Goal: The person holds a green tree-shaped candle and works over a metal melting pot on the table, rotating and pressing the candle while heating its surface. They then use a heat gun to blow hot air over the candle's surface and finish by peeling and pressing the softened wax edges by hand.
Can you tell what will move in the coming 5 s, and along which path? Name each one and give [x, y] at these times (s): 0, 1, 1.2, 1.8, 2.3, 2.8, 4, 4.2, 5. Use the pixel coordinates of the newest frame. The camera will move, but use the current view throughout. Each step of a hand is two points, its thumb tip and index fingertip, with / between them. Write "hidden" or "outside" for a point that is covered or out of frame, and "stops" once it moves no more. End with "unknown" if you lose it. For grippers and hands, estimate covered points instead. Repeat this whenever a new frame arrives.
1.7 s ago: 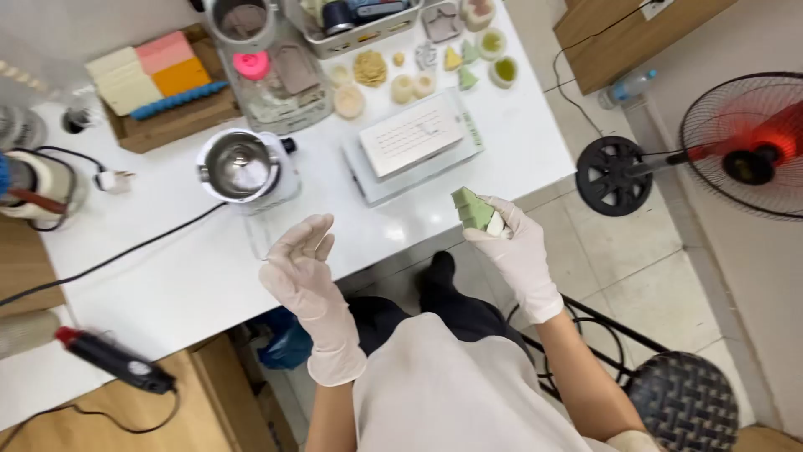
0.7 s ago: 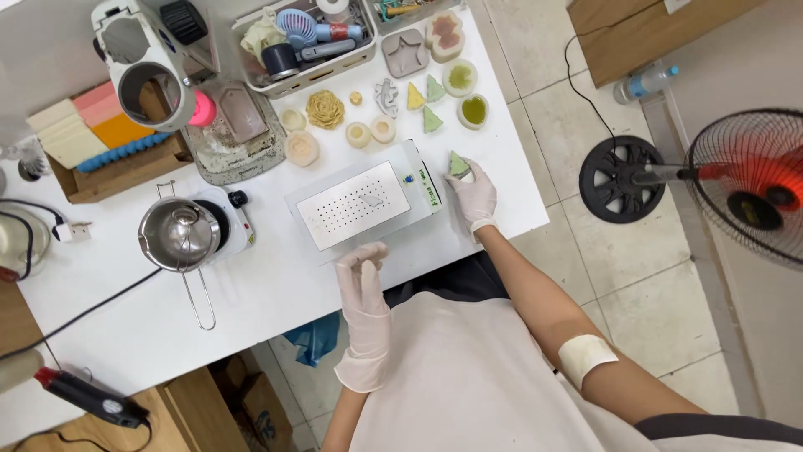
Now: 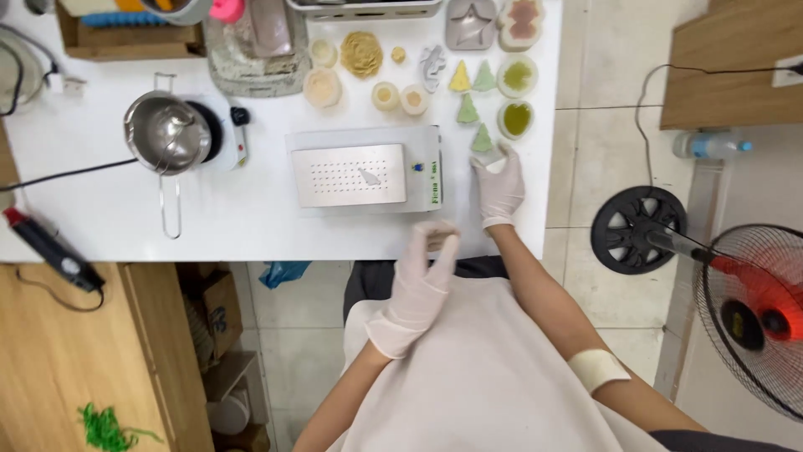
green tree-shaped candle: [482, 141] [490, 147] [491, 148] [492, 126] [500, 121] hidden hidden hidden [540, 119]
green tree-shaped candle: [467, 110] [467, 110] [467, 110] [467, 110] [467, 110] [470, 124] [495, 157] [384, 203] [184, 252]
crumpled white tissue: hidden hidden hidden hidden hidden hidden [471, 204] [360, 250] [177, 290]
left hand: [453, 248]/[453, 234] [464, 249]/[456, 232] [457, 247]/[450, 233] [457, 251]/[452, 236] [459, 254]/[454, 239] [454, 260]/[447, 245] [402, 287]/[395, 273] [342, 296]/[335, 282] [88, 300]/[36, 225]
right hand: [472, 161]/[504, 143] [466, 137]/[491, 115] [490, 156]/[503, 116] [490, 139]/[504, 124] [492, 136]/[518, 129] [470, 133]/[479, 112] [545, 163]/[435, 177] [408, 217]/[330, 222] [180, 246]/[137, 277]

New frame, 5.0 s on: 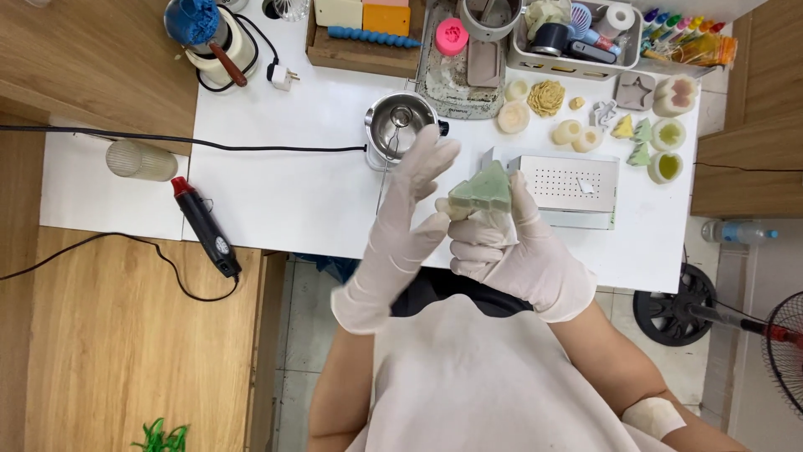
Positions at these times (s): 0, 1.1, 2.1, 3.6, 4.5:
green tree-shaped candle: [483, 190] [432, 172] [401, 134] [419, 114] [421, 128]
crumpled white tissue: [492, 221] [558, 132] [499, 124] stops
small metal blade: [586, 187] hidden [599, 155] [426, 86] [428, 110]
left hand: [450, 210]/[403, 133] [425, 170]/[430, 158] [386, 112]/[413, 121] [385, 87]/[427, 104] [396, 97]/[426, 121]
right hand: [530, 169]/[447, 207] [574, 121]/[569, 114] [594, 162]/[605, 166] [428, 104]/[432, 89] [426, 120]/[429, 113]

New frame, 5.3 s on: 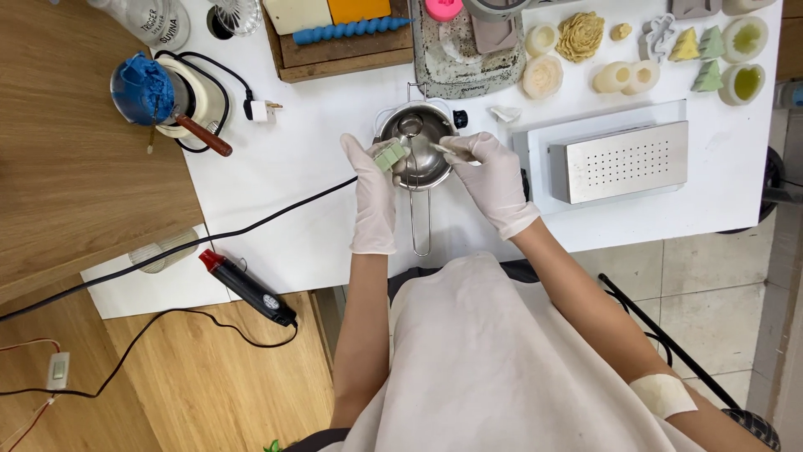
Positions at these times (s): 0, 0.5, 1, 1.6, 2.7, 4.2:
green tree-shaped candle: [390, 154] [393, 172] [399, 181] [394, 188] [417, 168] [419, 157]
small metal blade: [440, 148] [441, 142] [441, 149] [454, 133] [424, 170] hidden
left hand: [347, 137]/[399, 144] [354, 159]/[401, 162] [365, 169]/[405, 173] [361, 174]/[402, 179] [375, 153]/[427, 153] [398, 146]/[412, 147]
right hand: [446, 158]/[446, 141] [448, 152]/[450, 133] [454, 156]/[442, 147] [474, 139]/[462, 128] [428, 178]/[433, 173] [421, 179]/[427, 174]

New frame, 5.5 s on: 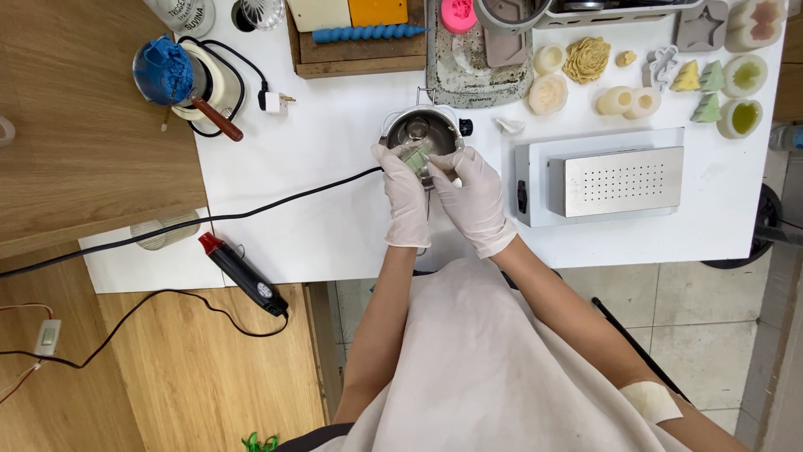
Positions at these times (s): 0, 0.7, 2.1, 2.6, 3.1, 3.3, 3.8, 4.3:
green tree-shaped candle: [415, 159] [391, 174] [388, 195] [387, 195] [387, 195] [387, 196] [386, 197] [395, 203]
small metal blade: [429, 157] [450, 139] [439, 135] [446, 132] [429, 126] [429, 127] [432, 121] [437, 120]
left hand: [377, 146]/[417, 145] [352, 164]/[393, 163] [350, 183]/[390, 185] [351, 184]/[390, 185] [352, 184]/[390, 186] [349, 185]/[388, 186] [349, 187]/[388, 187] [362, 189]/[398, 192]
right hand: [431, 167]/[437, 162] [461, 135]/[462, 131] [448, 135]/[445, 127] [458, 132]/[453, 124] [437, 123]/[434, 115] [435, 121]/[435, 111] [436, 116]/[442, 102] [442, 118]/[440, 109]

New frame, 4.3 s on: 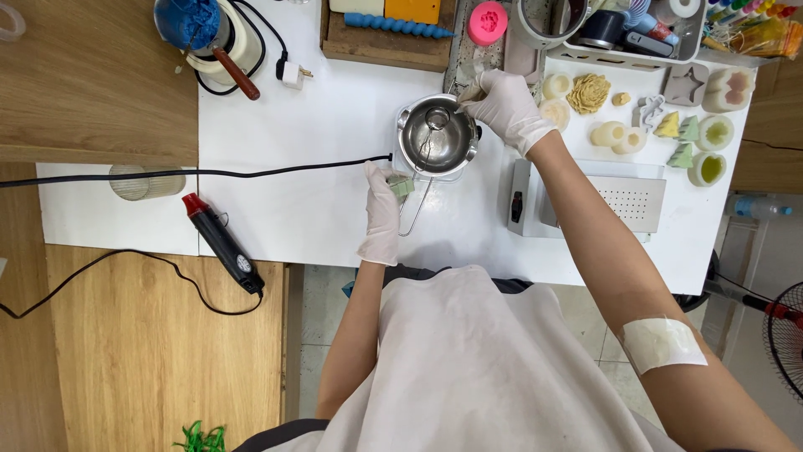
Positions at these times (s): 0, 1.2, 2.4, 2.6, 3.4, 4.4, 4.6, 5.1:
green tree-shaped candle: [401, 187] [394, 191] [392, 190] [393, 189] [419, 141] [436, 129] [438, 128] [441, 124]
small metal blade: [459, 109] [458, 105] [463, 101] [471, 94] [446, 141] [457, 121] stops
left hand: [373, 167]/[405, 178] [372, 178]/[392, 181] [366, 177]/[391, 179] [366, 177]/[391, 179] [397, 118]/[430, 122] [414, 105]/[444, 111] stops
right hand: [465, 108]/[464, 99] [465, 104]/[464, 102] [464, 99]/[478, 102] [475, 90]/[484, 94] [451, 147]/[448, 131] [465, 130]/[468, 120] [459, 133]/[463, 121] [466, 133]/[470, 122]

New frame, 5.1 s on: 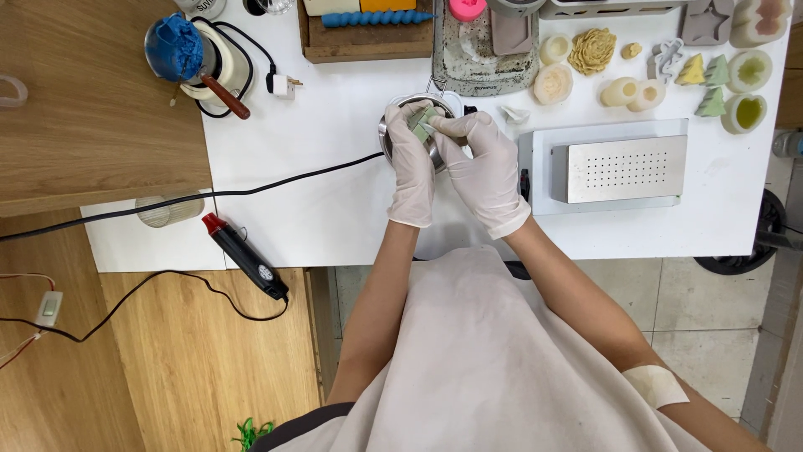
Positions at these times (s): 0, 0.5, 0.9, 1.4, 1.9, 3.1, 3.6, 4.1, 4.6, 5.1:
small metal blade: [429, 127] [427, 131] [429, 128] [429, 130] [427, 136] [422, 129] [436, 116] [433, 110] [430, 108] [428, 120]
left hand: [398, 108]/[424, 107] [401, 108]/[424, 107] [401, 110]/[421, 108] [398, 108]/[419, 105] [392, 108]/[420, 108] [391, 101]/[423, 101] [396, 100]/[425, 100] [400, 91]/[426, 120] [408, 92]/[433, 124] [405, 96]/[431, 116]
right hand: [440, 137]/[441, 125] [437, 139]/[437, 130] [438, 137]/[440, 128] [439, 138]/[440, 131] [435, 143]/[440, 140] [430, 136]/[433, 131] [448, 121]/[448, 115] [441, 115]/[439, 107] [444, 114]/[440, 106] [439, 122]/[436, 114]

